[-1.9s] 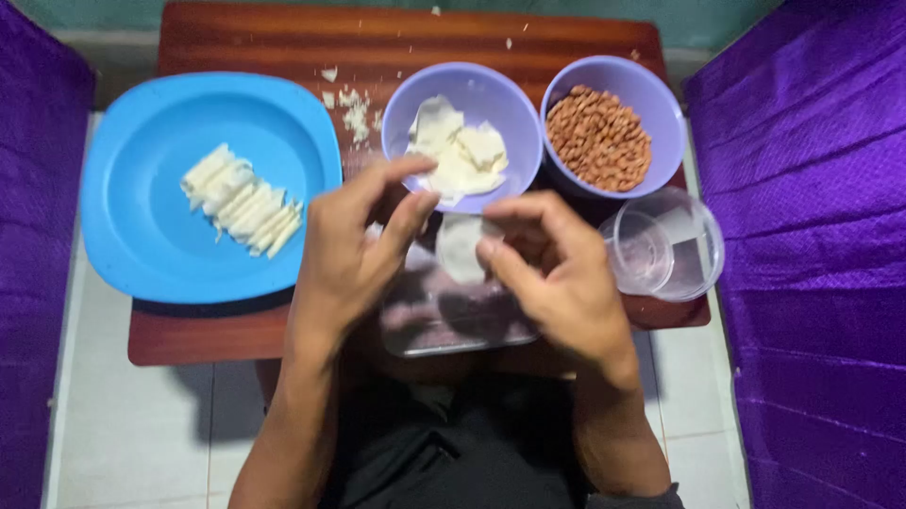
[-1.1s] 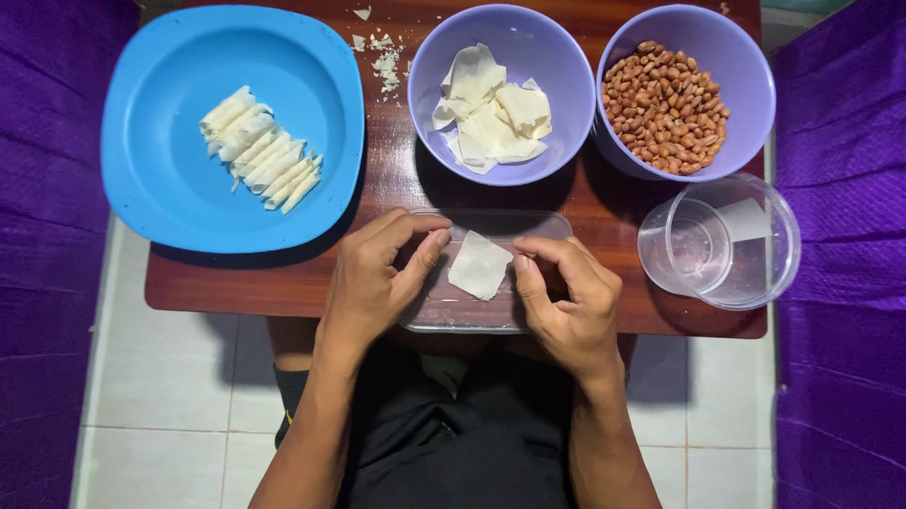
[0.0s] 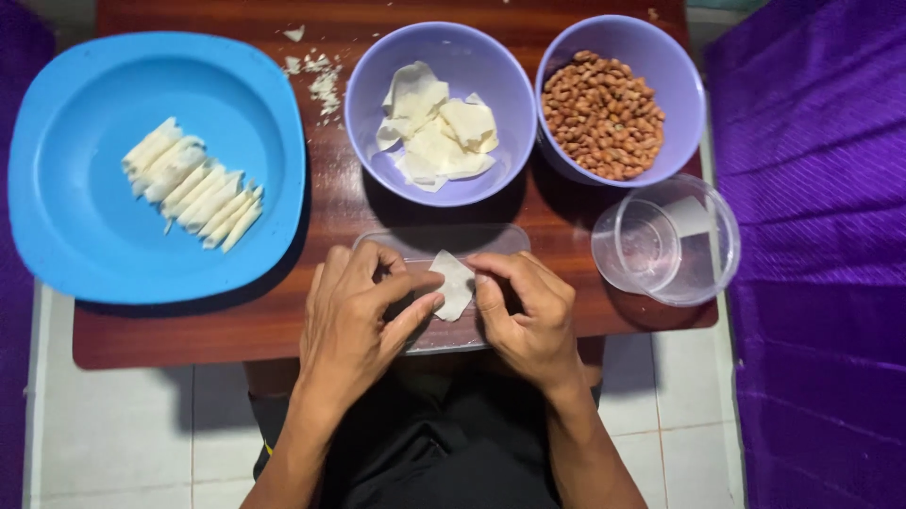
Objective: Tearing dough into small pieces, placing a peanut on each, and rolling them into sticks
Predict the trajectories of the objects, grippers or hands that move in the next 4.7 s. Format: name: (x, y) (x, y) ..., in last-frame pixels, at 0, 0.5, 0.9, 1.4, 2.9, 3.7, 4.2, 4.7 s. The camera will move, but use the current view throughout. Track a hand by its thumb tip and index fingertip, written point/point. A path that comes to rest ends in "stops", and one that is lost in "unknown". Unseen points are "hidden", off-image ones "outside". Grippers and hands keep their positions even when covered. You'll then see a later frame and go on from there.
small white dough wrapper: (450, 286) (440, 285) (443, 286) (440, 292) (436, 287) (439, 280) (435, 274) (444, 278)
left hand: (438, 300)/(436, 287) (432, 304)/(423, 289) (432, 305)/(425, 289) (434, 314)/(422, 283) (432, 308)/(426, 300) (438, 336)/(437, 305) (456, 344)/(449, 295) (446, 333)/(449, 301)
right hand: (479, 271)/(467, 262) (455, 291)/(450, 265) (453, 297)/(458, 271) (458, 291)/(453, 270) (455, 282)/(448, 263) (486, 267)/(475, 253) (480, 279)/(477, 254) (482, 285)/(476, 263)

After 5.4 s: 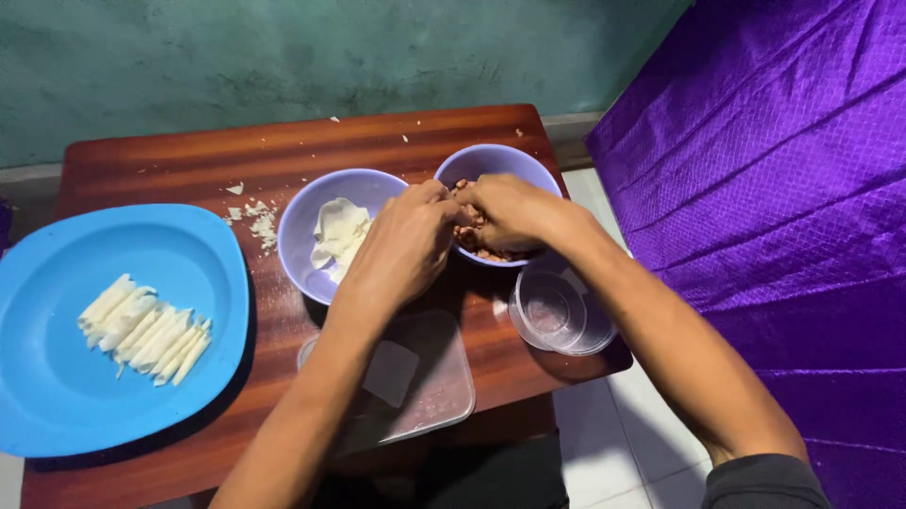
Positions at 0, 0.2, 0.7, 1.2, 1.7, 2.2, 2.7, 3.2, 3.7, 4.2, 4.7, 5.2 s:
left hand: (449, 231)/(451, 235) (449, 227)/(448, 230) (464, 214)/(458, 210) (462, 207)/(452, 206) (453, 205)/(462, 202) (457, 224)/(455, 224) (463, 225)/(457, 231) (464, 224)/(454, 232) (467, 227)/(458, 232) (462, 230)/(457, 233) (460, 227)/(464, 221) (459, 219)/(462, 211)
right hand: (482, 236)/(466, 217) (477, 221)/(464, 199) (480, 220)/(465, 199) (480, 216)/(463, 195) (468, 242)/(470, 219) (494, 210)/(479, 190) (500, 227)/(490, 223) (502, 200)/(492, 187) (496, 226)/(489, 217) (488, 250)/(482, 216) (490, 204)/(476, 184) (524, 189)/(500, 181)

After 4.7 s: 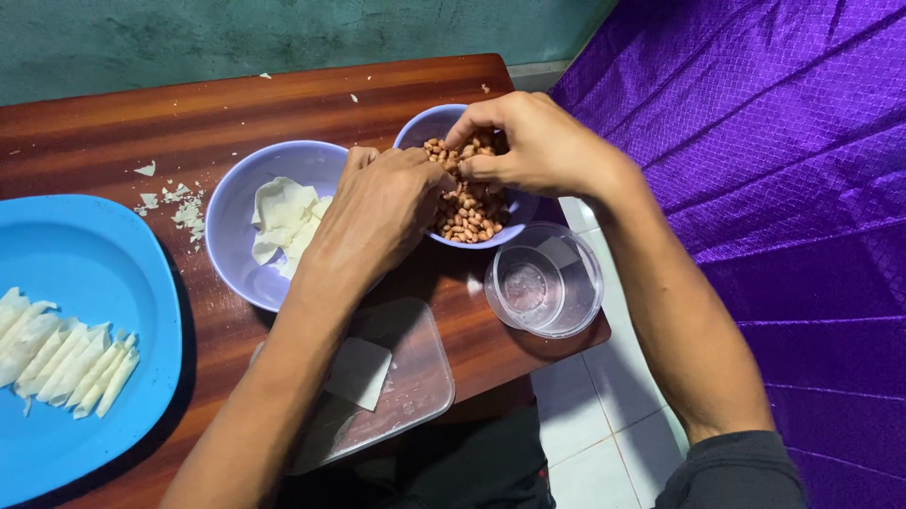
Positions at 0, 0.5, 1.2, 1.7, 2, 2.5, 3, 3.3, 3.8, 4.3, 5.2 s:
single brown peanut: hidden hidden hidden hidden hidden hidden (446, 236) (380, 380) hidden hidden hidden
left hand: (440, 199)/(445, 191) (438, 189)/(442, 180) (405, 206)/(422, 150) (398, 204)/(425, 151) (404, 204)/(430, 158) (407, 204)/(436, 160) (418, 193)/(406, 146) (361, 321)/(351, 305) (345, 418)/(345, 397) (346, 409)/(342, 398) (345, 406)/(343, 393)
right hand: (474, 169)/(455, 146) (512, 150)/(484, 141) (436, 231)/(440, 199) (473, 166)/(457, 159) (500, 176)/(459, 164) (482, 204)/(477, 208) (455, 241)/(447, 226) (419, 396)/(376, 379) (366, 409)/(353, 391) (368, 410)/(353, 391) (363, 397)/(358, 385)

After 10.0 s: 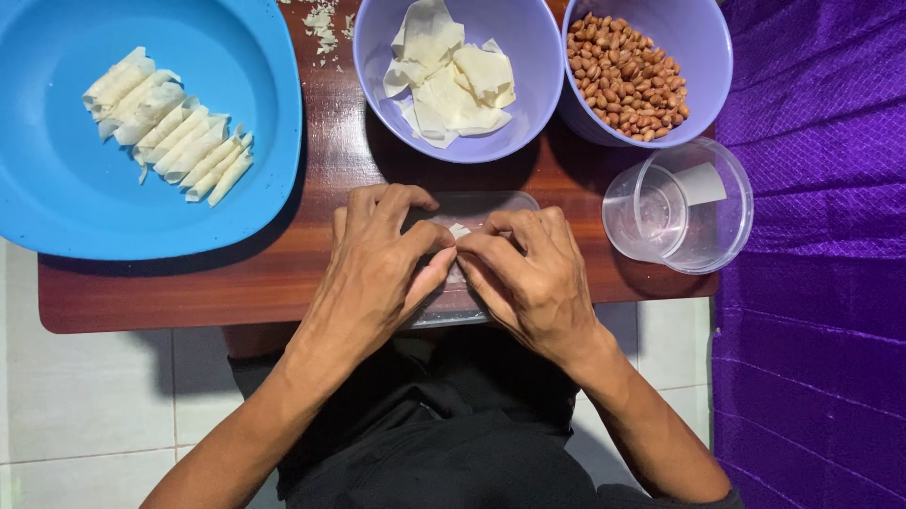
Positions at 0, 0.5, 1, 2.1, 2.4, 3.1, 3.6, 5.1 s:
small white dough wrapper: (459, 235) (448, 237) (458, 241) (548, 282) (551, 287) (537, 274) (529, 281) (481, 285)
left hand: (452, 256)/(443, 243) (433, 267)/(431, 253) (475, 283)/(480, 252) (539, 292)/(555, 295) (544, 298)/(559, 303) (540, 291)/(543, 281) (532, 306)/(523, 275) (478, 306)/(474, 289)
right hand: (463, 260)/(463, 240) (465, 244)/(463, 227) (477, 256)/(480, 234) (730, 316)/(638, 242) (630, 373)/(566, 278) (554, 302)/(551, 268) (540, 308)/(531, 292) (499, 293)/(492, 274)

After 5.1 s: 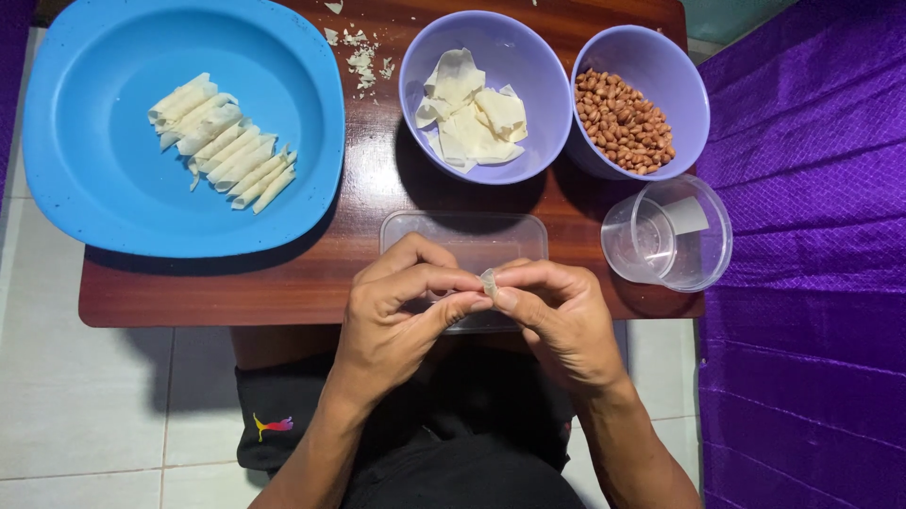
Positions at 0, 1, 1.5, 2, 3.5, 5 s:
small white dough wrapper: (488, 284) (470, 301) (465, 303) hidden (137, 55) (137, 55)
left hand: (486, 301)/(483, 287) (477, 308)/(479, 292) (476, 316)/(470, 292) (119, 210)/(108, 189) (15, 46)/outside (461, 6)/outside
right hand: (501, 297)/(494, 281) (478, 306)/(488, 290) (475, 305)/(476, 290) (241, 151)/(247, 136) (319, 60)/(286, 17) (497, 83)/(486, 45)

